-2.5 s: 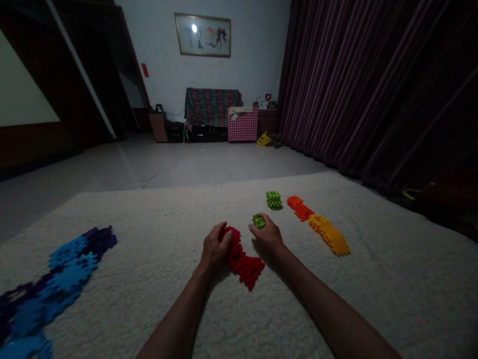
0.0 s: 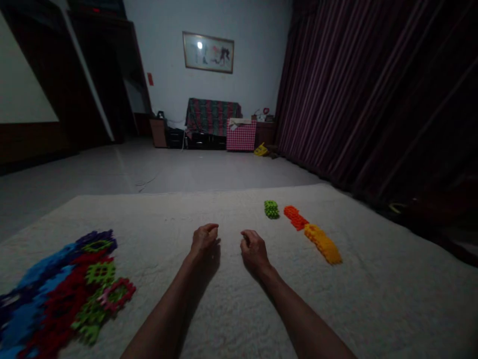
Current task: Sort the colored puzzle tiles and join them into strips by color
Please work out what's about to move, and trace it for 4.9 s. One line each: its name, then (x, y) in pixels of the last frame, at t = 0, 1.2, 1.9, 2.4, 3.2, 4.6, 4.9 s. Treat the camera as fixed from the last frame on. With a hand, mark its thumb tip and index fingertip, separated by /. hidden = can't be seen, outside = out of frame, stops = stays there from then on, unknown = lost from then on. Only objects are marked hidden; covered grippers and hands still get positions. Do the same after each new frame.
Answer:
stack of green tiles: (271, 209) (240, 231) (242, 234) (212, 236) (119, 251) stops
right hand: (244, 241)/(238, 233) (238, 221)/(242, 208) (242, 249)/(239, 222) (206, 248)/(210, 228) (230, 238)/(226, 235) (318, 246)/(332, 235) (321, 250)/(332, 237)

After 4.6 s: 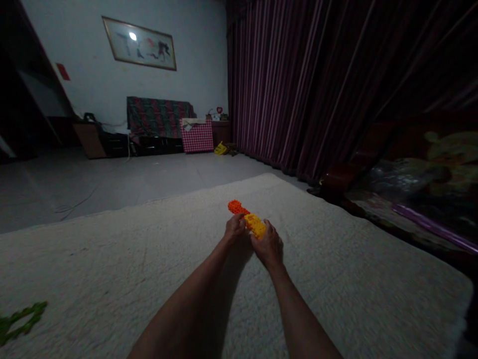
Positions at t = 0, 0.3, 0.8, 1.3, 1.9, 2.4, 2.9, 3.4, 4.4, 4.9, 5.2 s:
yellow puzzle tiles: (255, 225) (257, 226) (259, 225) (241, 236) (184, 275) outside outside stops
orange puzzle tiles: (238, 207) (238, 207) (238, 207) (238, 207) (238, 207) (238, 207) (238, 207) (238, 207) (239, 214) (217, 232) (185, 257)
yellow square frame tile: hidden hidden hidden hidden (245, 237) (245, 237) (245, 237) (242, 231) (243, 214) (223, 231) (193, 255)
left hand: (246, 219)/(247, 216) (246, 218)/(248, 217) (254, 218)/(253, 216) (237, 231)/(233, 225) (177, 273)/(184, 268) outside (113, 273)/(120, 262) (199, 245)/(201, 237) (237, 208)/(238, 206) (218, 223)/(218, 220) (188, 244)/(188, 237)
right hand: (254, 234)/(265, 220) (258, 236)/(266, 222) (260, 236)/(264, 222) (242, 244)/(244, 227) (184, 282)/(188, 259) outside/(22, 289) (184, 253)/(185, 236) (239, 233)/(241, 225) (236, 222)/(244, 207) (216, 243)/(218, 221) (184, 267)/(192, 240)

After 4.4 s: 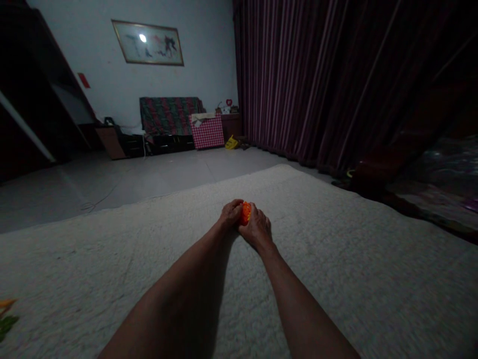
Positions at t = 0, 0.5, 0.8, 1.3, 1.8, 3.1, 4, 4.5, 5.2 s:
yellow puzzle tiles: (6, 304) (6, 304) (6, 304) (6, 304) (6, 304) (6, 304) outside hidden hidden
orange puzzle tiles: (245, 212) (215, 236) (167, 271) outside outside hidden outside outside outside
yellow square frame tile: (249, 212) (222, 235) (180, 268) outside outside hidden hidden hidden hidden
left hand: (242, 206)/(244, 203) (216, 225)/(217, 220) (171, 255)/(176, 244) outside/(49, 334) outside/(41, 351) unknown
right hand: (241, 222)/(250, 204) (215, 249)/(218, 222) (170, 281)/(181, 247) outside/(53, 341) outside/(46, 357) outside (90, 318)/(100, 304) (89, 320)/(98, 308) (88, 320)/(98, 308)

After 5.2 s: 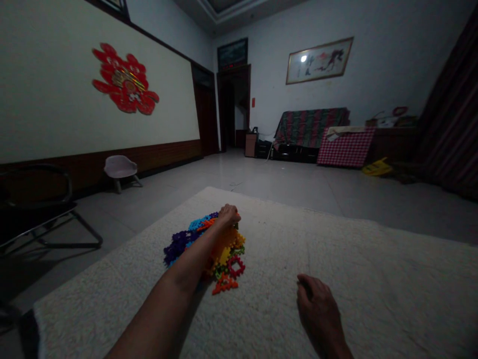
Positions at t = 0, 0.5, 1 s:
blue and purple puzzle tiles: (184, 240) (189, 247) (194, 244)
left hand: (236, 218)/(236, 213) (207, 214)/(206, 218) (212, 216)/(207, 219)

